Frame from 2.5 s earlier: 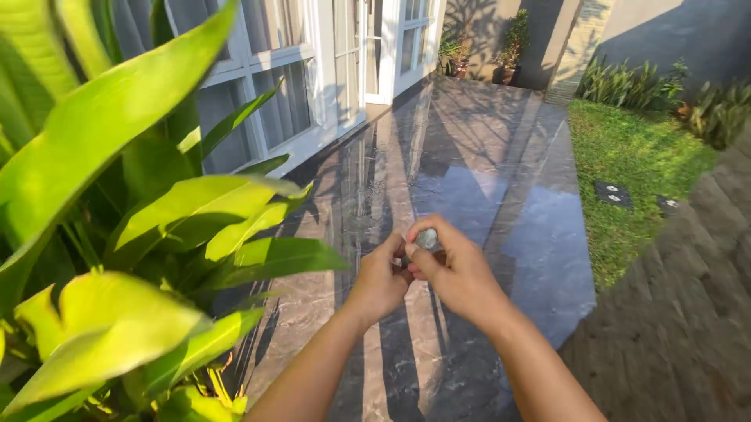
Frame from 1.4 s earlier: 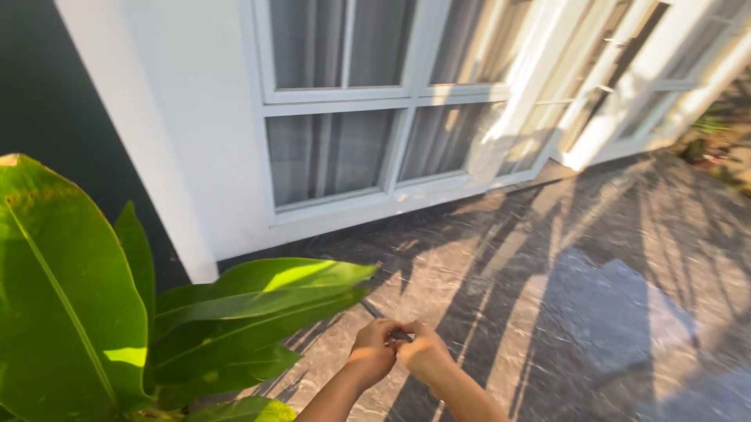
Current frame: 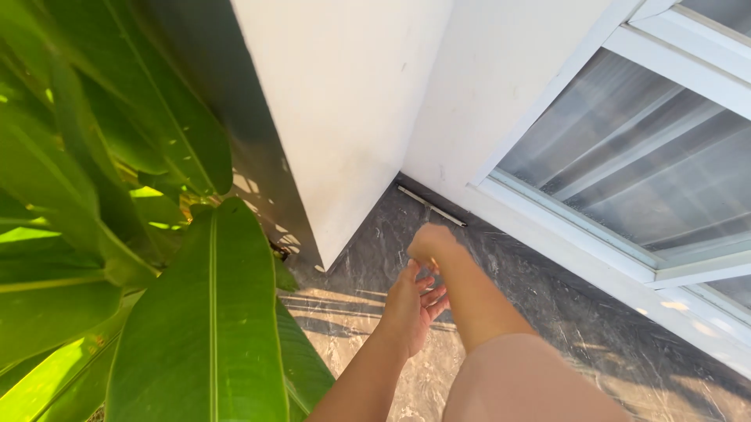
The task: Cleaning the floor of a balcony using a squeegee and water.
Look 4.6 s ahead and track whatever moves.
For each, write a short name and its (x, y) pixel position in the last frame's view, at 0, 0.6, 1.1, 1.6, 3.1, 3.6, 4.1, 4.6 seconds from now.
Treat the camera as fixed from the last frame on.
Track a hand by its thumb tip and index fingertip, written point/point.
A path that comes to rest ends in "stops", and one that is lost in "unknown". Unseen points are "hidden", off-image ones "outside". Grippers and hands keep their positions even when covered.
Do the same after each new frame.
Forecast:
long-handled floor squeegee: (427, 216) (395, 280) (416, 219) (424, 224) outside outside outside outside
left hand: (412, 263)/(422, 268) (404, 314)/(420, 342) (426, 238)/(417, 232) (426, 250)/(430, 259) outside outside outside outside
right hand: (422, 254)/(425, 259) (403, 309)/(411, 324) (422, 231)/(412, 217) (416, 251)/(412, 235) (294, 408)/(294, 418) outside outside outside

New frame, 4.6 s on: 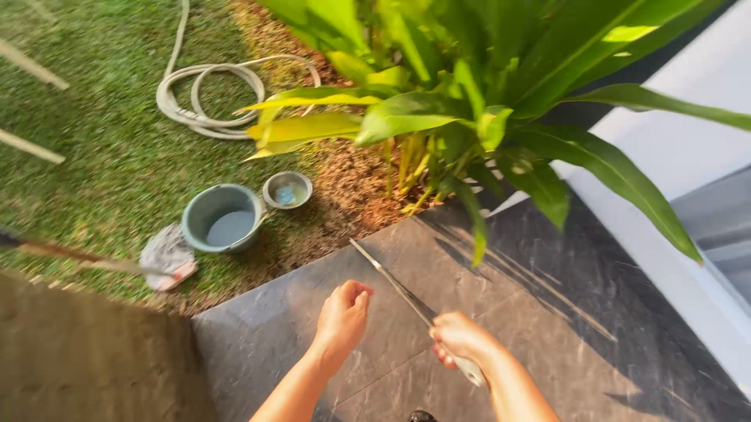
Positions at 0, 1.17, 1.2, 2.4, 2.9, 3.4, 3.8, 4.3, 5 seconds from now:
long-handled floor squeegee: (413, 302) (606, 254) (601, 253) (375, 337) (441, 329) (621, 280) (633, 243) (610, 267) (402, 325)
left hand: (362, 295)/(365, 296) (535, 288)/(537, 293) (535, 286)/(537, 292) (337, 332)/(345, 338) (417, 347)/(421, 351) (563, 302)/(564, 306) (569, 261)/(570, 268) (557, 265)/(558, 266) (383, 339)/(386, 337)
right hand: (430, 332)/(434, 339) (611, 282)/(607, 278) (611, 284)/(607, 279) (418, 395)/(415, 400) (472, 374)/(479, 396) (622, 308)/(626, 320) (636, 273)/(638, 274) (604, 294)/(599, 281) (390, 388)/(392, 382)

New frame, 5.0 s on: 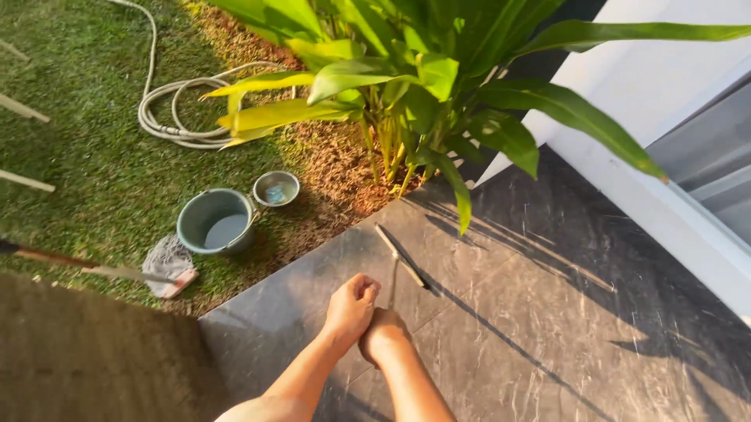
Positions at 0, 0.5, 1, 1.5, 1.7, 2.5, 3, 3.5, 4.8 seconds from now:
long-handled floor squeegee: (393, 281) (435, 294) (327, 334) (303, 371) (324, 417) (327, 408) (383, 403) outside outside
left hand: (373, 289)/(376, 289) (338, 296)/(343, 296) (285, 321)/(291, 321) (267, 383)/(275, 379) outside outside outside outside outside
right hand: (388, 339)/(390, 334) (459, 328)/(463, 339) (383, 393)/(375, 377) (357, 391)/(353, 384) (404, 421)/(395, 417) (414, 397)/(394, 393) outside outside outside

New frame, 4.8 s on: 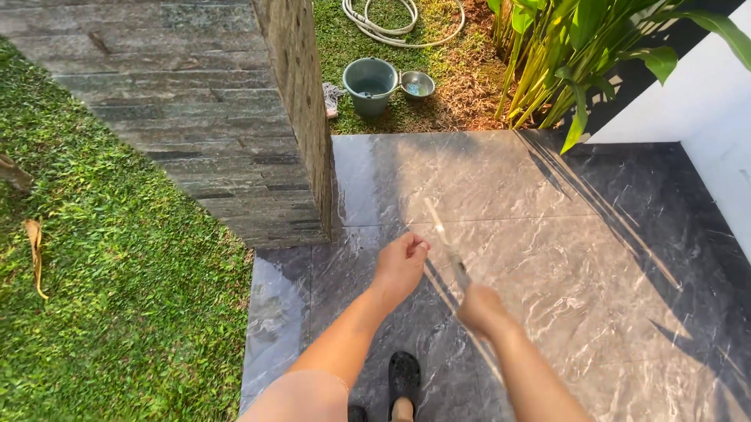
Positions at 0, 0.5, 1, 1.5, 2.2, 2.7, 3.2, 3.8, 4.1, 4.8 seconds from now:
long-handled floor squeegee: (452, 253) (399, 327) (568, 226) (502, 243) (746, 200) (708, 180) (554, 194) (728, 209) outside (675, 239)
left hand: (424, 245)/(426, 248) (398, 244)/(399, 249) (506, 229)/(503, 233) (529, 199)/(526, 204) (651, 172)/(644, 178) (645, 175)/(642, 181) (576, 163)/(572, 170) (663, 193)/(655, 200) (729, 202)/(717, 209) (692, 193)/(680, 196)
right hand: (470, 312)/(471, 310) (453, 390)/(447, 368) (582, 266)/(582, 262) (532, 297)/(530, 287) outside (720, 216)/(714, 215) (567, 246)/(563, 235) (740, 249)/(739, 244) outside (680, 294)/(676, 287)

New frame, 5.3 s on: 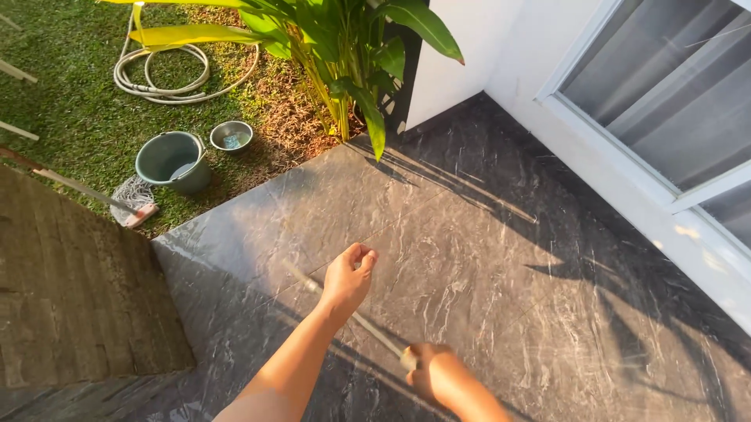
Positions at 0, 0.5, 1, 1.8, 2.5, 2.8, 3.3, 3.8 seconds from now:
long-handled floor squeegee: (361, 320) (428, 281) (329, 326) outside outside outside outside outside
left hand: (374, 253)/(369, 256) (363, 279)/(364, 282) (308, 277)/(313, 279) outside/(167, 417) outside outside outside outside
right hand: (409, 377)/(410, 353) (451, 322)/(448, 327) (366, 359)/(368, 348) outside outside outside/(407, 411) outside (274, 379)/(265, 367)

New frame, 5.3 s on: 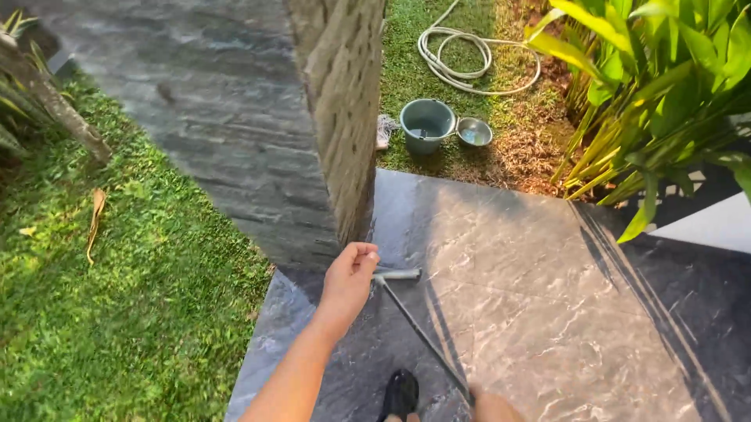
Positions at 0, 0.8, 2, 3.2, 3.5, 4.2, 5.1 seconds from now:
long-handled floor squeegee: (415, 327) (432, 209) (621, 294) outside outside outside outside
left hand: (373, 258)/(376, 254) (412, 178)/(415, 180) (661, 266)/(658, 271) outside outside outside outside
right hand: (463, 408)/(471, 410) (439, 255)/(444, 259) (606, 340)/(599, 349) (726, 354)/(716, 362) outside outside outside

